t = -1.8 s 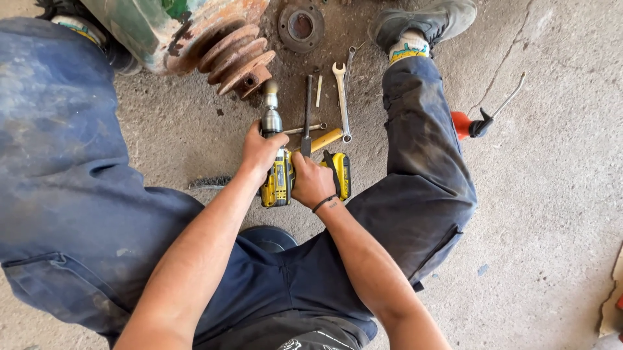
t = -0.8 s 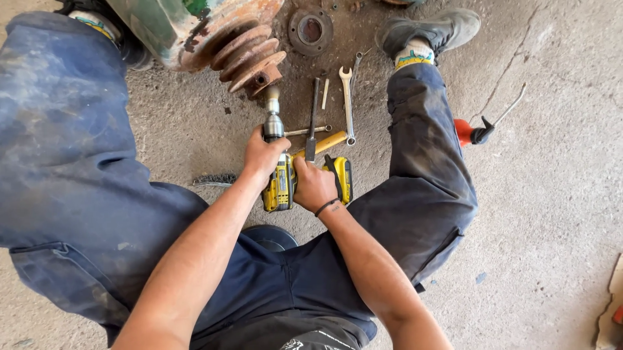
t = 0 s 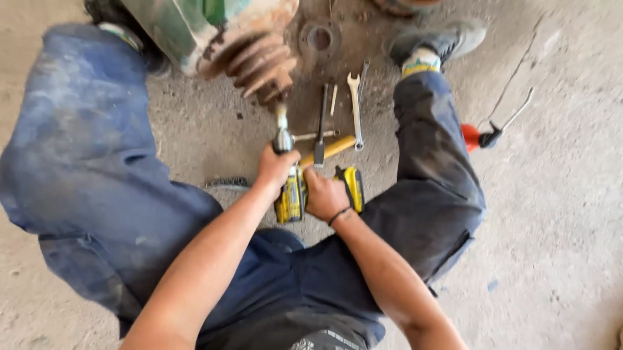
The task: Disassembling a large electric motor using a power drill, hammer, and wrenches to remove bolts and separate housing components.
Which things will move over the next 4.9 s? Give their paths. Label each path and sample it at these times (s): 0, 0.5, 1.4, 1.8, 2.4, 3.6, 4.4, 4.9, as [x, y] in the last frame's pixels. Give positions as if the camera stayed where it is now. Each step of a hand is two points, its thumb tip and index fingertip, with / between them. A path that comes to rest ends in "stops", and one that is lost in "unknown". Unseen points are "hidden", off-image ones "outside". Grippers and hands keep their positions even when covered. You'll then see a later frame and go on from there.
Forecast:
yellow cordless drill with wire brush bit: [291, 185] [288, 180] [288, 181] [288, 180] [290, 178] [290, 177] [286, 175] [278, 186]
left hand: [299, 160]/[288, 152] [300, 154]/[286, 145] [297, 154]/[284, 143] [298, 153]/[284, 139] [301, 152]/[287, 135] [299, 148]/[282, 128] [298, 147]/[281, 130] [286, 154]/[273, 143]

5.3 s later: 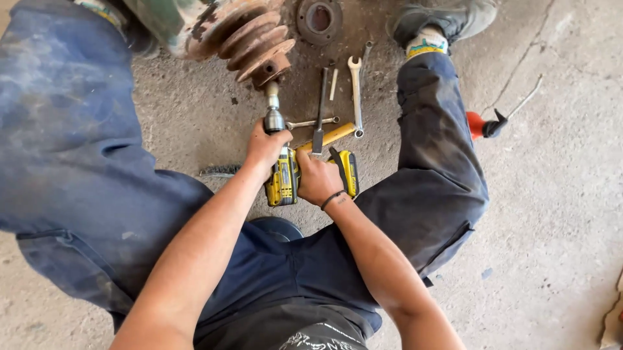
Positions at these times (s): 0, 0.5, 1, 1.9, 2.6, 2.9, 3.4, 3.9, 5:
left hand: [294, 138]/[280, 127] [293, 137]/[279, 125] [290, 137]/[275, 123] [294, 135]/[279, 118] [301, 131]/[285, 111] [300, 131]/[283, 111] [299, 132]/[283, 112] [299, 131]/[282, 110] [300, 128]/[281, 107]

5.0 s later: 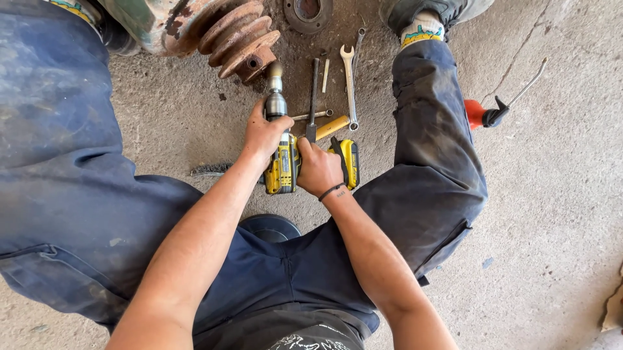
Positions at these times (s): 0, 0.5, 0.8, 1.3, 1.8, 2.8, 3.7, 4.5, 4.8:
yellow cordless drill with wire brush bit: [282, 152] [282, 152] [280, 153] [279, 157] [277, 159] [279, 159] [292, 133] [284, 194] [286, 200]
left hand: [296, 123]/[277, 101] [295, 124]/[277, 104] [293, 125]/[275, 105] [286, 127]/[270, 111] [285, 130]/[271, 116] [287, 129]/[270, 115] [306, 109]/[284, 81] [308, 192]/[290, 166] [305, 205]/[291, 180]
right hand: [300, 162]/[301, 148] [298, 161]/[300, 148] [298, 162]/[299, 150] [297, 163]/[297, 151] [295, 165]/[296, 152] [294, 166]/[297, 150] [302, 142]/[305, 133] [288, 220]/[303, 214] [269, 238]/[281, 225]

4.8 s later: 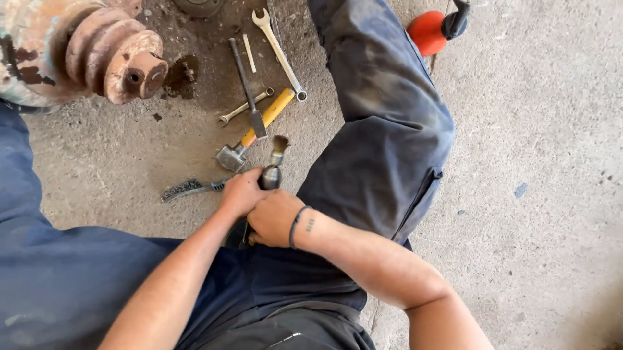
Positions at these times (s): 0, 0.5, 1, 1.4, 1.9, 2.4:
yellow cordless drill with wire brush bit: [263, 194] [269, 194] [269, 194] [269, 202] [280, 194] [255, 173]
left hand: [283, 193]/[267, 173] [277, 189]/[274, 168] [269, 192]/[273, 170] [249, 185]/[247, 168] [299, 194]/[285, 171] [261, 142]/[254, 139]
right hand: [253, 237]/[264, 220] [248, 229]/[257, 214] [246, 221]/[253, 209] [262, 177]/[271, 172] [306, 111]/[314, 103] [290, 171]/[282, 137]

